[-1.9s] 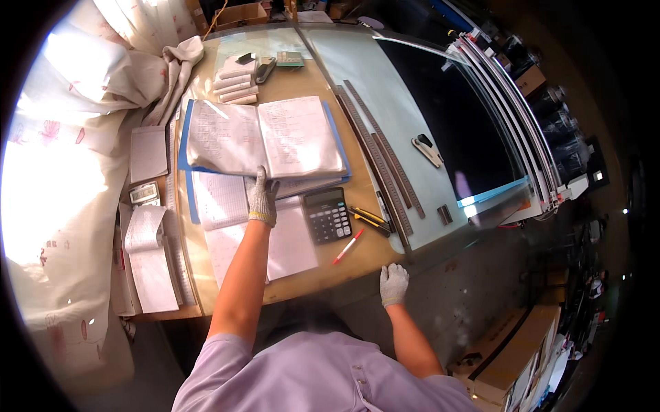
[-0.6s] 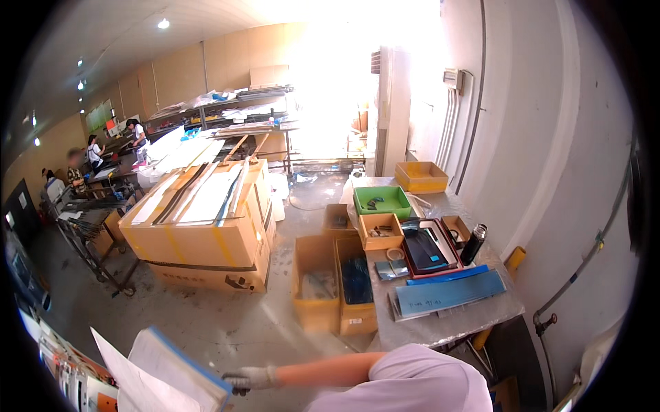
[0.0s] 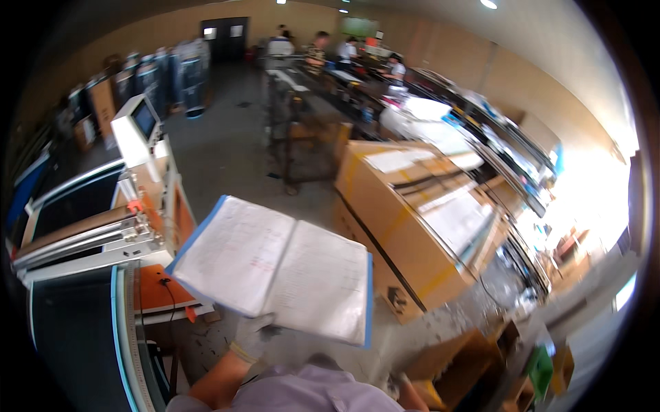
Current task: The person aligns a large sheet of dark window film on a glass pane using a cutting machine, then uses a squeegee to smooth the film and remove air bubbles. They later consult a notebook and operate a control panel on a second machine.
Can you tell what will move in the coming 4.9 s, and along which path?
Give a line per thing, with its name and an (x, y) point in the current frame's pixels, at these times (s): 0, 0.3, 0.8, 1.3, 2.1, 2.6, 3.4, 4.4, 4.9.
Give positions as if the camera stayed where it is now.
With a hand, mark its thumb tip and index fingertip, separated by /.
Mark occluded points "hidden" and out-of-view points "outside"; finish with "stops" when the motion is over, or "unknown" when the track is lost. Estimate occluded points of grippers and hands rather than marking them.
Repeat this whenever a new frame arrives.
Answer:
open blue binder with handwritten pages: (278, 270) (270, 188) (218, 112) (190, 73) (136, 90) (117, 98) (86, 113) (61, 132) (45, 149)
left hand: (272, 318)/(273, 308) (269, 236)/(269, 226) (224, 141)/(222, 140) (199, 96)/(197, 96) (148, 102)/(145, 106) (120, 111)/(120, 113) (87, 126)/(87, 128) (72, 180)/(73, 181) (59, 171)/(59, 175)
right hand: (398, 334)/(397, 335) (373, 276)/(374, 280) (261, 166)/(261, 169) (268, 158)/(270, 161) (158, 109)/(154, 115) (134, 103)/(132, 105) (102, 113)/(102, 115) (72, 129)/(72, 130) (52, 144)/(51, 147)

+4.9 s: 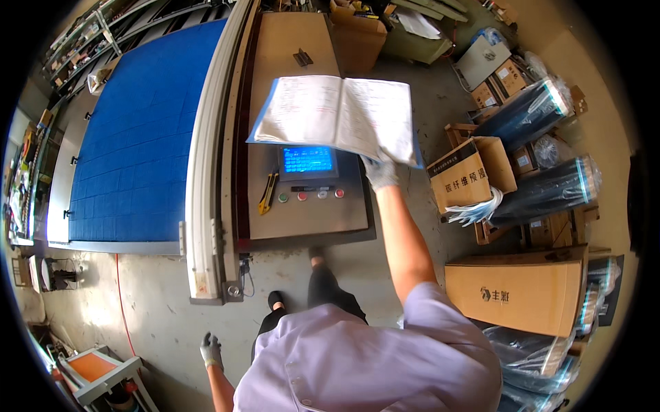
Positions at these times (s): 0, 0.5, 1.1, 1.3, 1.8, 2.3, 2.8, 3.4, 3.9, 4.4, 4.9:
open blue binder with handwritten pages: (339, 113) (311, 108) stops
long metal strip: (234, 129) (234, 129) (234, 129) (234, 129) (234, 129) (235, 142) (273, 126) (333, 112) (329, 102) stops
thin metal hex key: hidden hidden (328, 146) (346, 154) (225, 288) (244, 298) (240, 294) (249, 246) (248, 245) (254, 241) (254, 238)
left hand: (214, 337)/(211, 332) (208, 351)/(206, 346) (238, 271)/(238, 260) (247, 260)/(247, 249) (234, 275)/(243, 269) (243, 296)/(238, 293) (245, 295)/(238, 298) (254, 248)/(258, 248) (244, 244)/(250, 240) stops
right hand: (378, 146)/(372, 142) (343, 133)/(339, 134) (343, 147)/(342, 146) (357, 164)/(358, 161) (271, 259)/(268, 258) (226, 264)/(241, 262) (289, 252)/(297, 258) (386, 196)/(390, 190) (271, 204)/(265, 201) (268, 236)/(269, 241) (273, 238)/(268, 232)

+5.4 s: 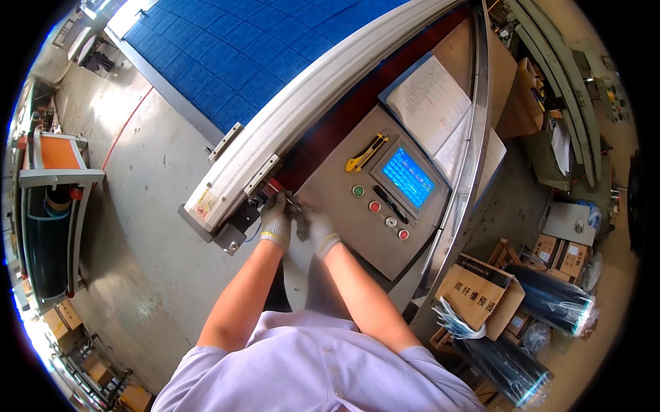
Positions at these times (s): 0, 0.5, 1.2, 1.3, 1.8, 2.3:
thin metal hex key: (291, 201) (299, 200) (300, 187) (301, 190) (283, 208) (282, 208)
left hand: (280, 192)/(288, 193) (287, 189)/(296, 190) (289, 176)/(297, 178) (289, 180)/(297, 182) (273, 200)/(280, 200) (273, 197)/(280, 198)
right hand: (304, 200)/(297, 209) (308, 206)/(306, 202) (315, 199)/(317, 195) (315, 204)/(316, 200) (299, 211)/(289, 204) (298, 211)/(289, 205)

